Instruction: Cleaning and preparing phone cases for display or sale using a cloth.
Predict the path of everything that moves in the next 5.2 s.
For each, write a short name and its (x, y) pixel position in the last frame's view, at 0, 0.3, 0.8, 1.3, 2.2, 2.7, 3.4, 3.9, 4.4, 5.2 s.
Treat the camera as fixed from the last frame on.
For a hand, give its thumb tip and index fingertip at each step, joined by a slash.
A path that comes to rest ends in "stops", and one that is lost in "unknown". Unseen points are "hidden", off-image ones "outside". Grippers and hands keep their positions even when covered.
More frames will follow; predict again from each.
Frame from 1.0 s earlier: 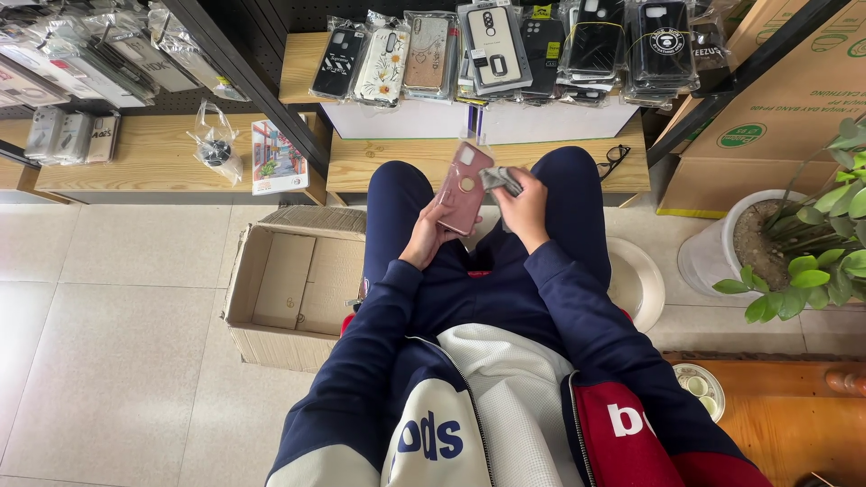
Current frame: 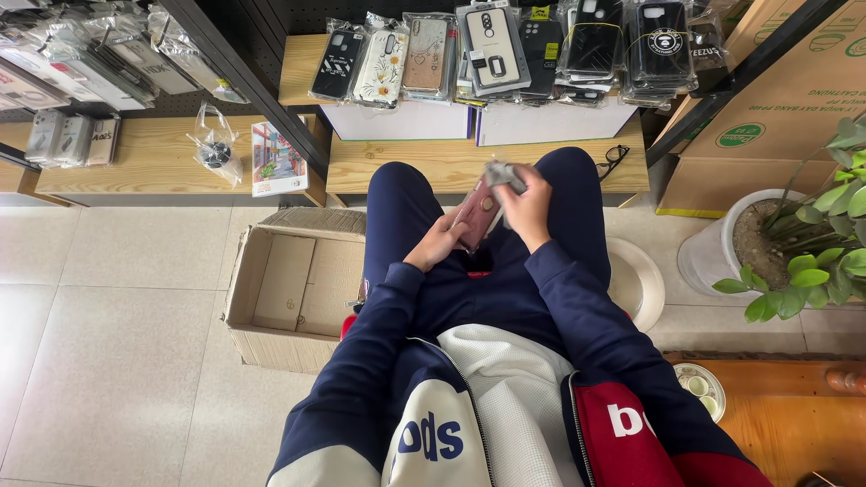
pink phone case in plastic sleeve: (479, 212) (479, 212) (479, 209) (476, 201) (447, 177) (444, 177) (472, 179) (456, 199) (454, 198) (465, 204)
gray cleaning cloth: (503, 176) (505, 174) (506, 175) (509, 174) (485, 190) (482, 192) (502, 206) (490, 197) (481, 194) (504, 177)
left hand: (471, 227)/(480, 214) (467, 228)/(481, 209) (470, 226)/(478, 207) (469, 220)/(477, 199) (439, 200)/(441, 184) (436, 200)/(437, 183) (455, 207)/(434, 180) (467, 215)/(462, 203) (461, 212)/(452, 205) (474, 220)/(475, 208)
right hand: (494, 182)/(500, 176) (495, 179)/(502, 173) (495, 180)/(501, 174) (500, 179)/(507, 174) (475, 198)/(477, 189) (474, 200)/(475, 188) (498, 171)/(498, 182) (472, 187)/(477, 185) (478, 201)/(480, 194) (494, 185)/(497, 181)

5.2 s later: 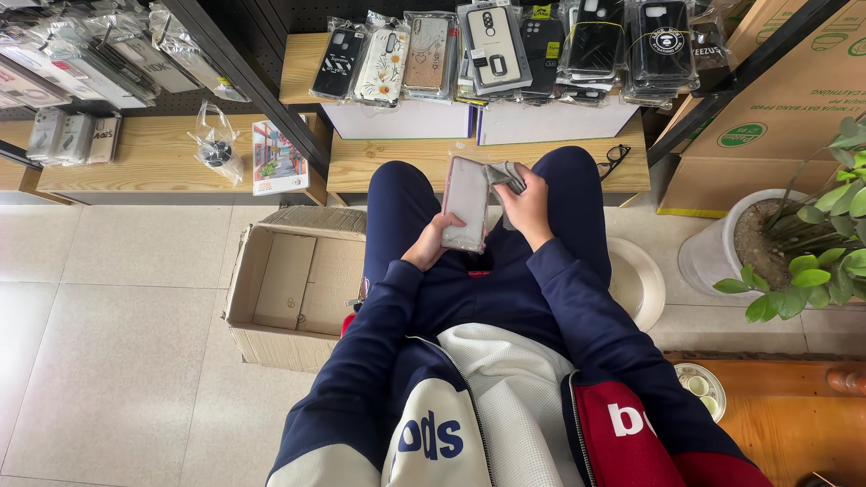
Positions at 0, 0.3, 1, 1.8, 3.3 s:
pink phone case in plastic sleeve: (465, 203) (444, 192) (475, 217) (465, 208) (442, 193)
gray cleaning cloth: (505, 176) (480, 194) (497, 181) (472, 197) (464, 208)
left hand: (474, 218)/(476, 207) (453, 208)/(454, 201) (481, 236)/(475, 226) (441, 180)/(473, 191) (408, 185)/(453, 190)
right hand: (495, 183)/(498, 180) (472, 202)/(477, 197) (487, 185)/(488, 179) (472, 202)/(464, 188) (462, 216)/(460, 206)

